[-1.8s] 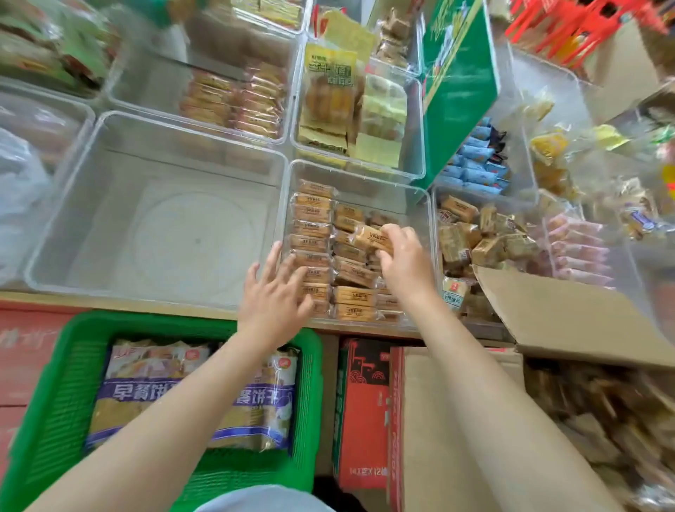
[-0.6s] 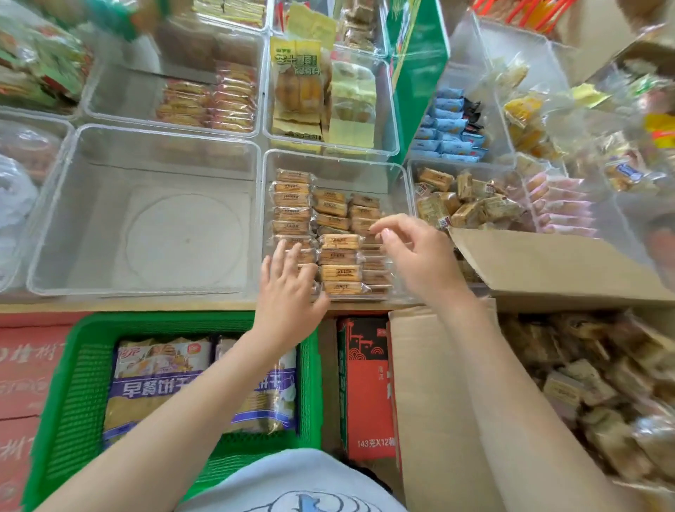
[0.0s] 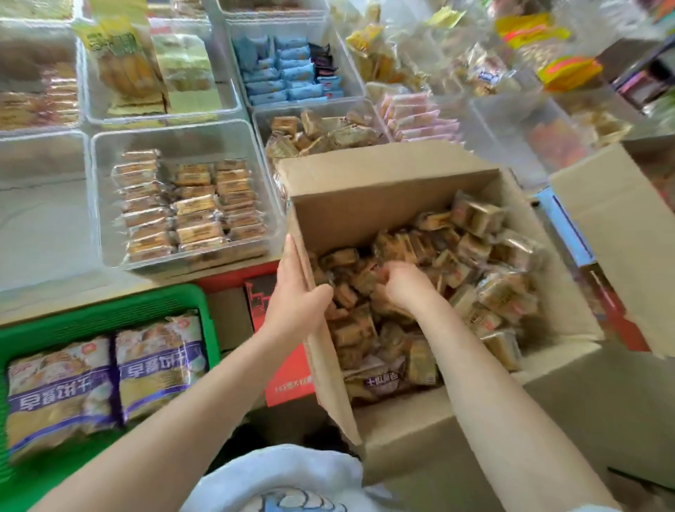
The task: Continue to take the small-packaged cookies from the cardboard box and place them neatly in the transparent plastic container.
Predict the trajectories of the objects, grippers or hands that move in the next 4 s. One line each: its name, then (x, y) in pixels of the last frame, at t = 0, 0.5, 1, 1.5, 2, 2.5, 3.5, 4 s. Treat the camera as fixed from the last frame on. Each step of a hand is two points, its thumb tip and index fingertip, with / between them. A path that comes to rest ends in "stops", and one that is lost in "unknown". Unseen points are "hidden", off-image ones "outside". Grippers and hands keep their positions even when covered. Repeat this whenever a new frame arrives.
small wrapped cookie pack: (388, 296) (375, 254) (206, 197) (194, 191) stops
small wrapped cookie pack: hidden hidden hidden hidden hidden hidden (355, 235) (185, 173)
large open cardboard box of cookies: (422, 301) (429, 277) stops
left hand: (328, 291)/(294, 228) (338, 255)/(312, 214) (188, 205)/(179, 173) (153, 236)/(150, 223) (152, 237)/(148, 219) (317, 249)/(327, 252) (353, 237)/(335, 221) (146, 201)/(136, 176)
right hand: (379, 283)/(382, 286) (367, 230)/(351, 235) (211, 204)/(212, 195) (204, 185)/(194, 177) (190, 192)/(208, 168) (370, 201)/(362, 216) (339, 273)/(363, 190) (194, 188)/(196, 167)

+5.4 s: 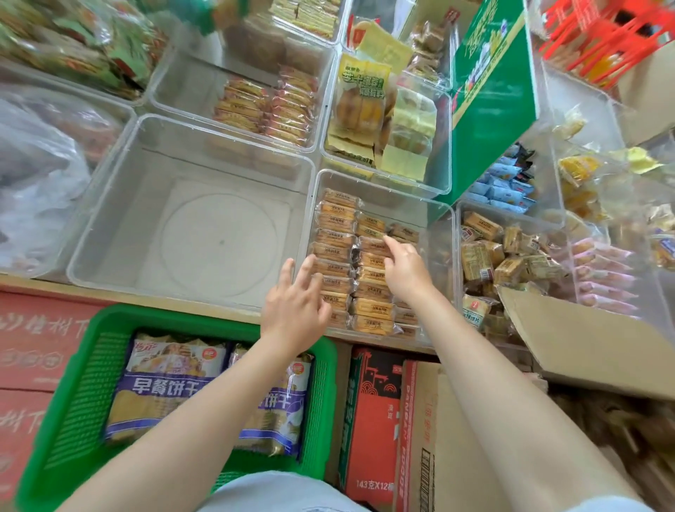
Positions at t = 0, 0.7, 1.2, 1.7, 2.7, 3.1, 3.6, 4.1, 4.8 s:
small wrapped cookie pack: hidden hidden outside outside (381, 227) (369, 232) (377, 231) stops
small wrapped cookie pack: hidden hidden hidden hidden hidden hidden hidden (567, 429) (651, 508)
large open cardboard box of cookies: (596, 438) (596, 438) (555, 468) (587, 447) (587, 447) (587, 447) (587, 447) (567, 473) (584, 463)
left hand: (325, 297)/(314, 280) outside/(640, 508) outside (661, 502)/(621, 492) (331, 284)/(321, 250) (329, 289)/(318, 253) (398, 336)/(393, 324) (560, 460)/(532, 387) outside
right hand: (389, 255)/(386, 233) (633, 480)/(617, 472) outside/(635, 511) outside (389, 231)/(384, 217) (373, 225)/(376, 235) (445, 296)/(431, 296) (569, 447)/(567, 422) outside/(652, 488)

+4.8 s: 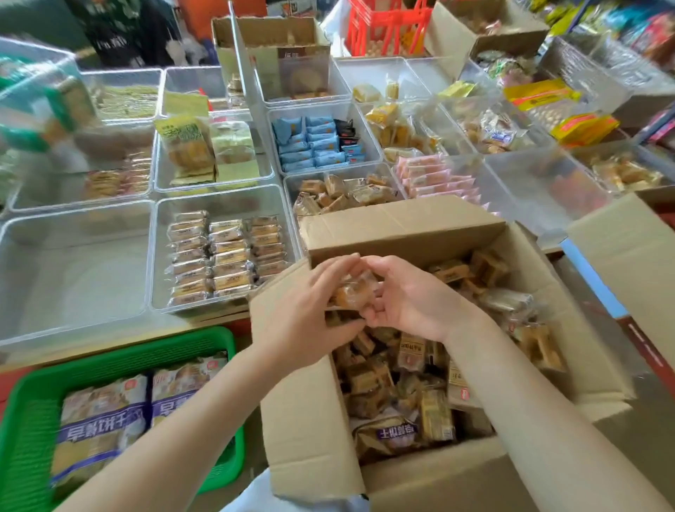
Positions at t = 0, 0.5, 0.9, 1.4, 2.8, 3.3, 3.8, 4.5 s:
small wrapped cookie pack: (356, 291) (205, 233) (225, 195) (222, 219) stops
small wrapped cookie pack: hidden hidden hidden hidden (453, 402) (319, 279) (230, 206) (246, 196)
large open cardboard box of cookies: (443, 343) (443, 343) (443, 343) (443, 343) (428, 338) (457, 316) stops
left hand: (365, 319)/(362, 255) (176, 220)/(207, 225) (184, 270)/(172, 250) (186, 279)/(180, 264) (387, 342)/(381, 348) (310, 256)/(313, 261) (184, 220)/(186, 212) (230, 222)/(222, 208)
right hand: (363, 262)/(341, 275) (206, 238)/(210, 238) (224, 199)/(230, 191) (232, 218)/(226, 204) (440, 383)/(446, 370) (334, 261)/(331, 259) (223, 210)/(227, 197) (243, 197)/(241, 187)

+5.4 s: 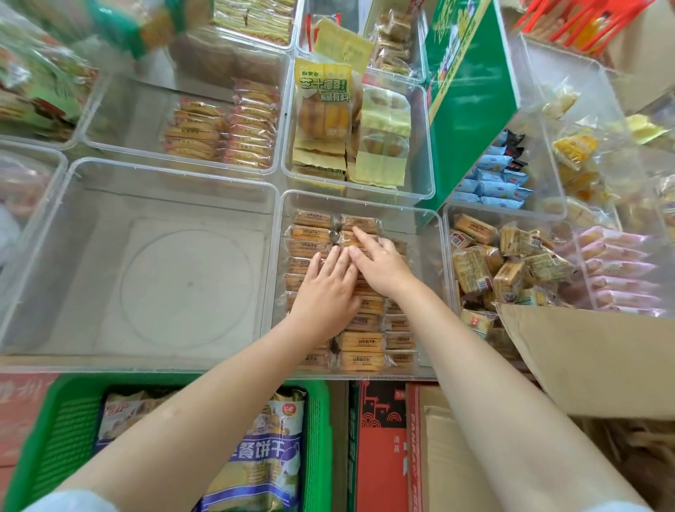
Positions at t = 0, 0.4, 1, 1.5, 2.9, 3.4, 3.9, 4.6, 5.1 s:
small wrapped cookie pack: hidden hidden outside outside (401, 357) (407, 356) stops
small wrapped cookie pack: hidden hidden hidden hidden hidden hidden (589, 438) (560, 437) outside
large open cardboard box of cookies: (601, 443) (601, 443) (595, 495) outside outside outside outside outside outside
left hand: (359, 289)/(354, 251) (463, 385)/(464, 377) outside/(557, 484) outside/(557, 484) (358, 425)/(372, 364) outside/(630, 511) outside outside outside
right hand: (351, 246)/(352, 229) (558, 383)/(531, 372) outside/(576, 468) outside (404, 354)/(403, 352) outside (585, 458)/(597, 434) (560, 459)/(576, 424) outside

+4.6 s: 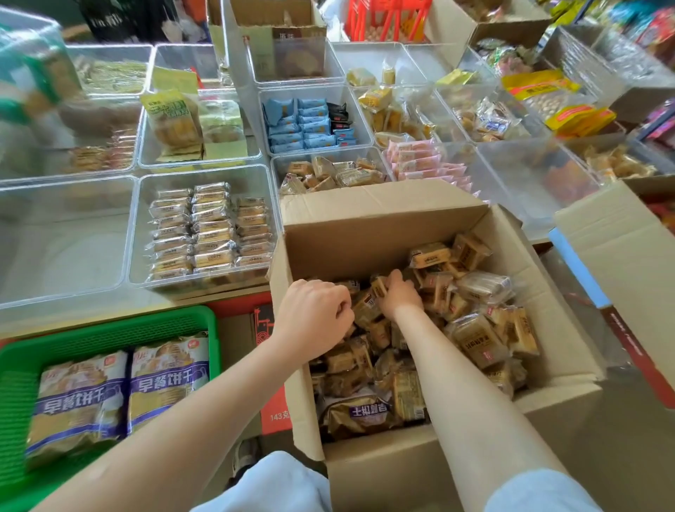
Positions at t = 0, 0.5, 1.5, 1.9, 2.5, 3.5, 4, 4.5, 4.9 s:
small wrapped cookie pack: (383, 286) (344, 237) (243, 241) (246, 245) hidden hidden hidden (251, 252) (251, 252)
small wrapped cookie pack: hidden hidden hidden hidden hidden (413, 301) (244, 239) (234, 214) (255, 242)
large open cardboard box of cookies: (427, 317) (420, 303) stops
left hand: (345, 299)/(345, 310) (348, 265)/(337, 233) (213, 272)/(214, 253) (214, 274)/(213, 254) (208, 277)/(206, 254) (406, 334)/(407, 295) (225, 239)/(220, 207) (193, 266)/(199, 244) (211, 265)/(213, 247)
right hand: (383, 300)/(394, 274) (331, 226)/(344, 228) (246, 235)/(242, 233) (250, 231)/(244, 229) (215, 239)/(212, 238) (417, 288)/(420, 284) (252, 240)/(251, 211) (235, 214)/(235, 205) (252, 228)/(246, 226)

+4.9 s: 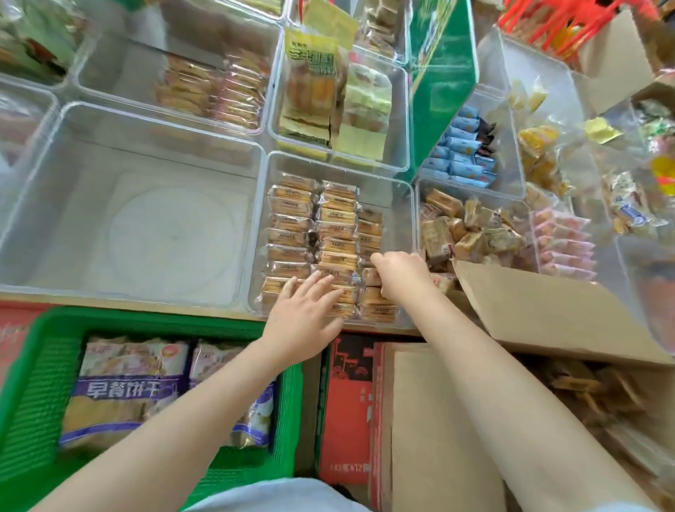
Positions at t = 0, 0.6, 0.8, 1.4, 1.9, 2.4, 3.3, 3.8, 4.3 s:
small wrapped cookie pack: hidden hidden hidden hidden (594, 450) (425, 312) (372, 263) stops
left hand: (345, 312)/(343, 282) (347, 319)/(343, 284) (360, 317)/(359, 293) (598, 474)/(592, 478) outside/(636, 445) (442, 352)/(445, 282) (367, 300)/(356, 264) (362, 292)/(357, 281) (563, 472)/(561, 444)
right hand: (390, 271)/(380, 263) (374, 276)/(372, 270) (401, 271)/(393, 268) (632, 464)/(635, 430) (634, 462)/(599, 450) (454, 332)/(444, 311) (378, 264)/(376, 258) (419, 277)/(405, 269) (578, 442)/(573, 422)

